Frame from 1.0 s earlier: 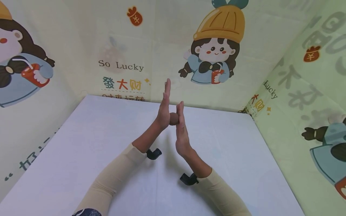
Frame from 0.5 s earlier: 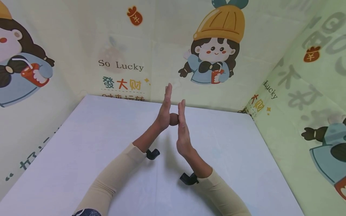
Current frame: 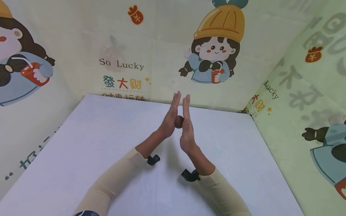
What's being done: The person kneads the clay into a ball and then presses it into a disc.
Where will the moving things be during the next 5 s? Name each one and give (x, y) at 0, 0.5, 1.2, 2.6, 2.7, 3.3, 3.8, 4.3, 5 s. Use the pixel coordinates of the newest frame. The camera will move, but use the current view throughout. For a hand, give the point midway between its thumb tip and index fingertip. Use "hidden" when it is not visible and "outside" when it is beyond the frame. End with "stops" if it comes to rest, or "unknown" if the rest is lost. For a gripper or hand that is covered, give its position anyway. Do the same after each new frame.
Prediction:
brown clay ball: (179, 122) (185, 124) (187, 125) (173, 119) (173, 119) (174, 119) (182, 122) (186, 123) (180, 121)
left hand: (178, 99) (185, 109) (184, 112) (166, 88) (165, 85) (171, 93) (181, 105) (183, 111) (177, 98)
right hand: (185, 107) (195, 100) (196, 98) (180, 110) (179, 110) (182, 108) (191, 100) (194, 98) (187, 104)

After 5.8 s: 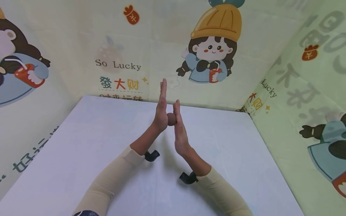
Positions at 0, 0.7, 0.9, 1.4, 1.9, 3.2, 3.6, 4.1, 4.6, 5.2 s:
brown clay ball: (171, 119) (174, 120) (176, 120) (180, 121) (185, 122) (177, 120) (175, 120) (176, 121) (180, 123) (187, 126)
left hand: (164, 87) (170, 94) (174, 97) (179, 104) (182, 109) (172, 87) (169, 88) (171, 93) (178, 102) (185, 111)
right hand: (177, 112) (182, 109) (183, 107) (188, 101) (194, 95) (183, 112) (181, 116) (183, 113) (187, 109) (196, 102)

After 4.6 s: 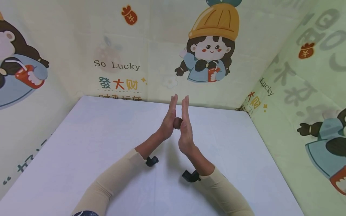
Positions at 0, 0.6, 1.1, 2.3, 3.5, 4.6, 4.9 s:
brown clay ball: (178, 123) (184, 125) (185, 125) (186, 131) hidden hidden hidden
left hand: (176, 102) (183, 111) stops
right hand: (184, 109) (193, 102) (193, 104) (188, 116) (182, 129) (178, 131) (178, 132)

